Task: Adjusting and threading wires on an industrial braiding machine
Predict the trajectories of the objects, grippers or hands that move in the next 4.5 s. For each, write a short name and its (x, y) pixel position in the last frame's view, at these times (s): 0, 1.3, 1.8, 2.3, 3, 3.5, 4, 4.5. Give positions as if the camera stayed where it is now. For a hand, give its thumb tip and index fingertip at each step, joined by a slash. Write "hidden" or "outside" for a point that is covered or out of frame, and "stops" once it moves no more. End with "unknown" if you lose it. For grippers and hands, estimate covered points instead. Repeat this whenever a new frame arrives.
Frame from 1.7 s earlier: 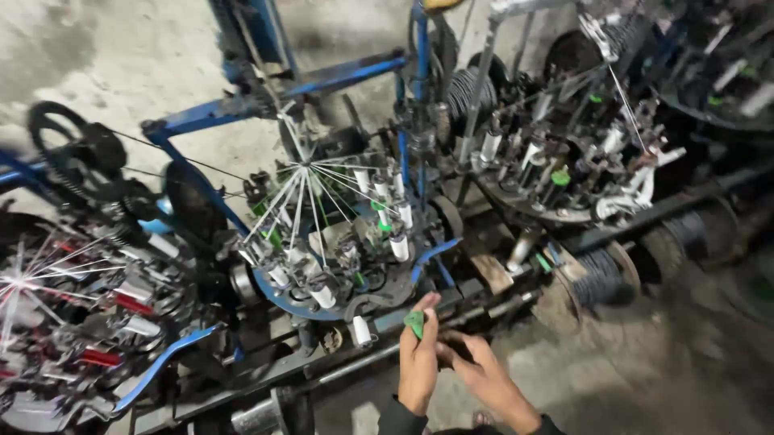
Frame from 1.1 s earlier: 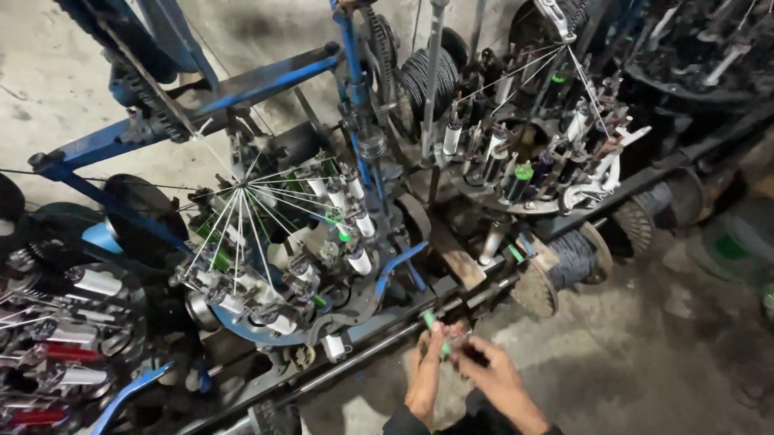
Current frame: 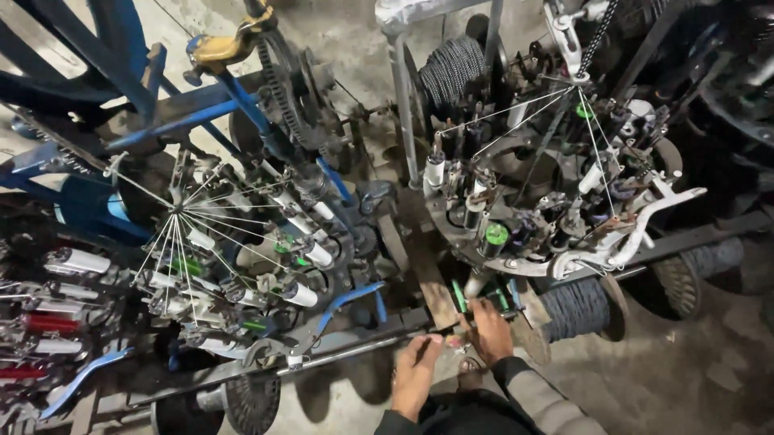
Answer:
small metal thread tensioner: (455, 342) (464, 333) (509, 264) (496, 269) (517, 293) (484, 302) (556, 310) (540, 307)
left hand: (439, 338)/(443, 341) (454, 324)/(458, 332) (470, 272)/(471, 272) (472, 258)/(476, 254) (508, 296)/(515, 284) (517, 289)/(521, 288) (563, 327)/(564, 281) (536, 290)/(546, 292)
right hand: (461, 315)/(468, 308) (458, 304)/(464, 303) (500, 273)/(507, 259) (505, 272)/(503, 269) (520, 288)/(518, 300) (566, 300)/(565, 320) (568, 303)/(552, 308) (578, 295)/(565, 289)

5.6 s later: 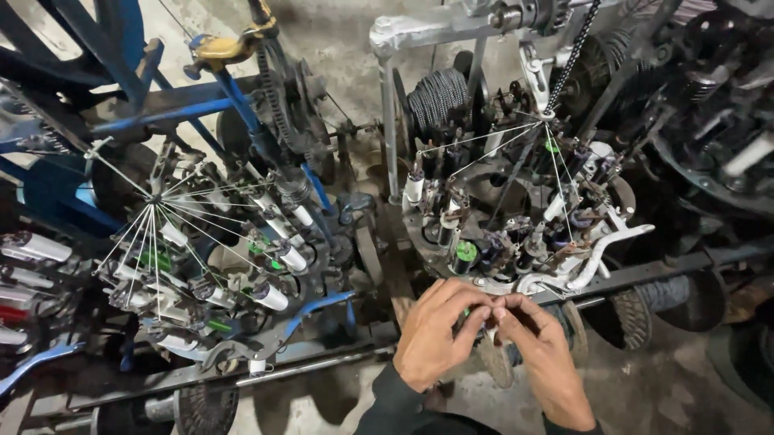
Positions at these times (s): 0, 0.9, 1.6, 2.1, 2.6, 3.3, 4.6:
green bobbin of black thread: (464, 256) (464, 256) (466, 254) (421, 257) (418, 283) (420, 273) (418, 272)
small metal thread tensioner: (491, 321) (473, 277) (513, 274) (498, 277) (451, 265) stops
left hand: (487, 310)/(493, 300) (464, 273)/(471, 274) (474, 263)/(467, 242) (435, 253)/(441, 249) (446, 275)/(452, 260) (448, 262)/(451, 267) (445, 259)/(449, 264)
right hand: (498, 303)/(489, 314) (484, 281)/(480, 290) (523, 269)/(512, 276) (508, 271)/(497, 282) (462, 265)/(454, 279) (458, 270)/(455, 269) (457, 268)/(456, 270)

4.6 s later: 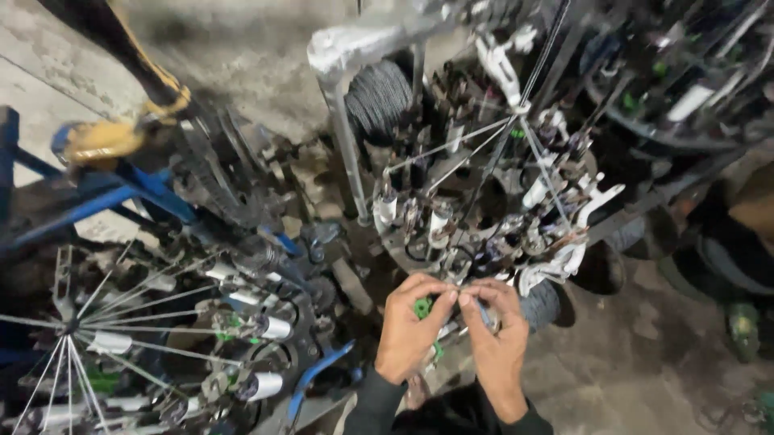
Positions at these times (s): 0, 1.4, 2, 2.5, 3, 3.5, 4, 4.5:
green bobbin of black thread: (423, 308) (443, 332) (441, 325) (435, 321) (430, 319) (441, 316) (458, 314) (456, 312)
small metal thread tensioner: (460, 291) hidden hidden hidden hidden hidden (492, 300) (489, 294)
left hand: (454, 292)/(457, 293) (466, 309)/(469, 319) (462, 300)/(465, 310) (459, 300)/(463, 308) (454, 302)/(457, 312) (464, 297)/(467, 308) (486, 298)/(486, 306) (480, 293)/(481, 294)
right hand: (467, 295)/(464, 296) (718, 17)/(719, 19) (708, 61)/(710, 56) (657, 78)/(658, 67) unknown

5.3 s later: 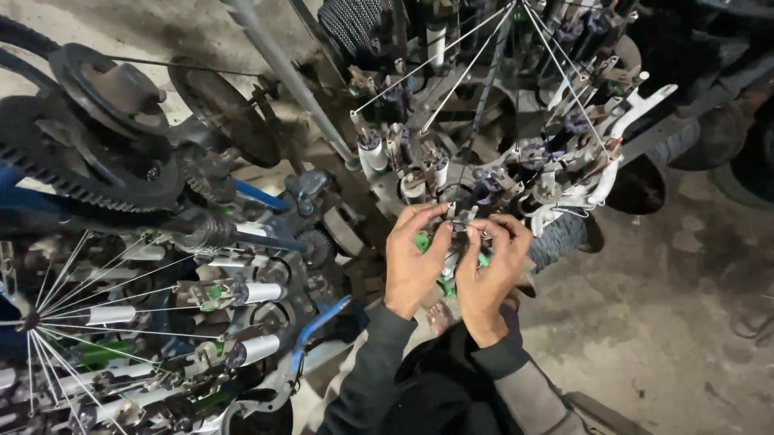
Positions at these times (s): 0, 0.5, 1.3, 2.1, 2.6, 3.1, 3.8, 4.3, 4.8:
green bobbin of black thread: (423, 243) (425, 235) (423, 237) (421, 238) (419, 243) (432, 269) (434, 265) (424, 240) (422, 243)
small metal thread tensioner: (461, 222) (466, 222) (459, 219) (457, 221) (464, 221) (474, 250) (469, 251) (462, 223) (459, 224)
left hand: (448, 224)/(447, 206) (466, 219)/(456, 203) (459, 215)/(455, 204) (459, 217)/(452, 206) (455, 222)/(451, 208) (467, 249)/(470, 239) (461, 242)/(464, 233) (459, 214)/(453, 202) (458, 215)/(451, 205)
right hand: (476, 227)/(476, 225) (475, 225)/(479, 224) (465, 224)/(471, 224) (462, 224)/(467, 225) (480, 224)/(480, 226) (487, 249)/(479, 248) (481, 243)/(478, 242) (471, 226)/(474, 227) (468, 224)/(469, 226)

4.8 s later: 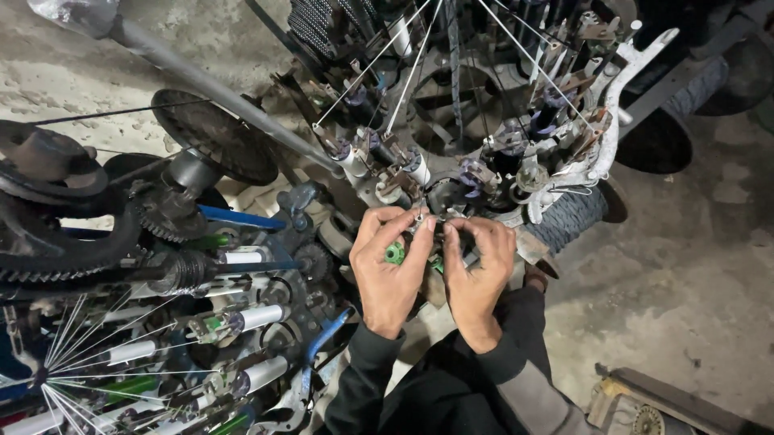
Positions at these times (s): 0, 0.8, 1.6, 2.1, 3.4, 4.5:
small metal thread tensioner: (437, 226) (432, 220) (423, 226) (430, 252) (442, 248) (437, 222)
left hand: (429, 220)/(421, 210) (423, 228)/(417, 212) (414, 231)/(416, 221) (401, 247)/(426, 258) (432, 244)/(438, 245) (428, 220)/(419, 209)
right hand: (450, 223)/(451, 225) (441, 224)/(441, 223) (438, 224)/(434, 218) (450, 247)/(447, 247) (449, 243)/(448, 241) (449, 222)/(453, 226)

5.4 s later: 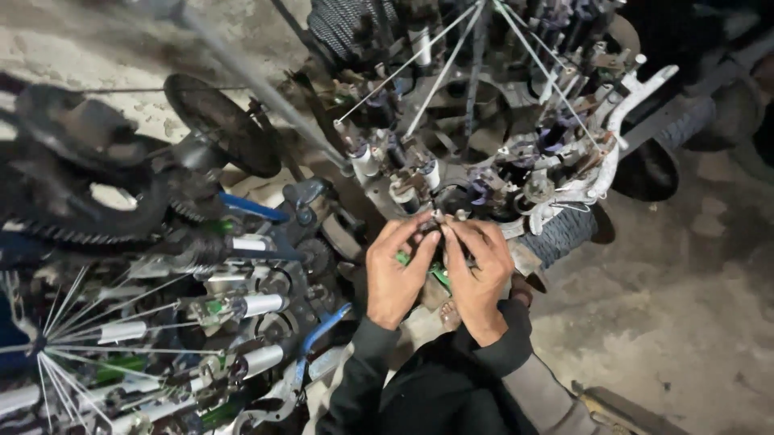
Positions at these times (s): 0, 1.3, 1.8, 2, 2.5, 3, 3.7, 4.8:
green bobbin of black thread: (403, 259) (433, 295) (511, 250) (482, 232) (457, 174) (482, 218) (465, 221) (465, 221)
small metal thread tensioner: (438, 219) (427, 255) (425, 249) (426, 243) (429, 233) (417, 257) (431, 274) (445, 225)
left hand: (438, 236)/(431, 213) (424, 248)/(419, 267) (422, 244)/(421, 250) (425, 245)/(424, 240) (431, 240)/(430, 234) (416, 258)/(415, 256) (427, 289)/(431, 282) (445, 236)/(443, 223)
right hand: (448, 228)/(446, 224) (429, 314)/(437, 275) (497, 273)/(503, 242) (450, 256)/(462, 234) (421, 183)/(456, 165) (461, 248)/(461, 207) (449, 269)/(441, 262) (483, 251)/(483, 253)

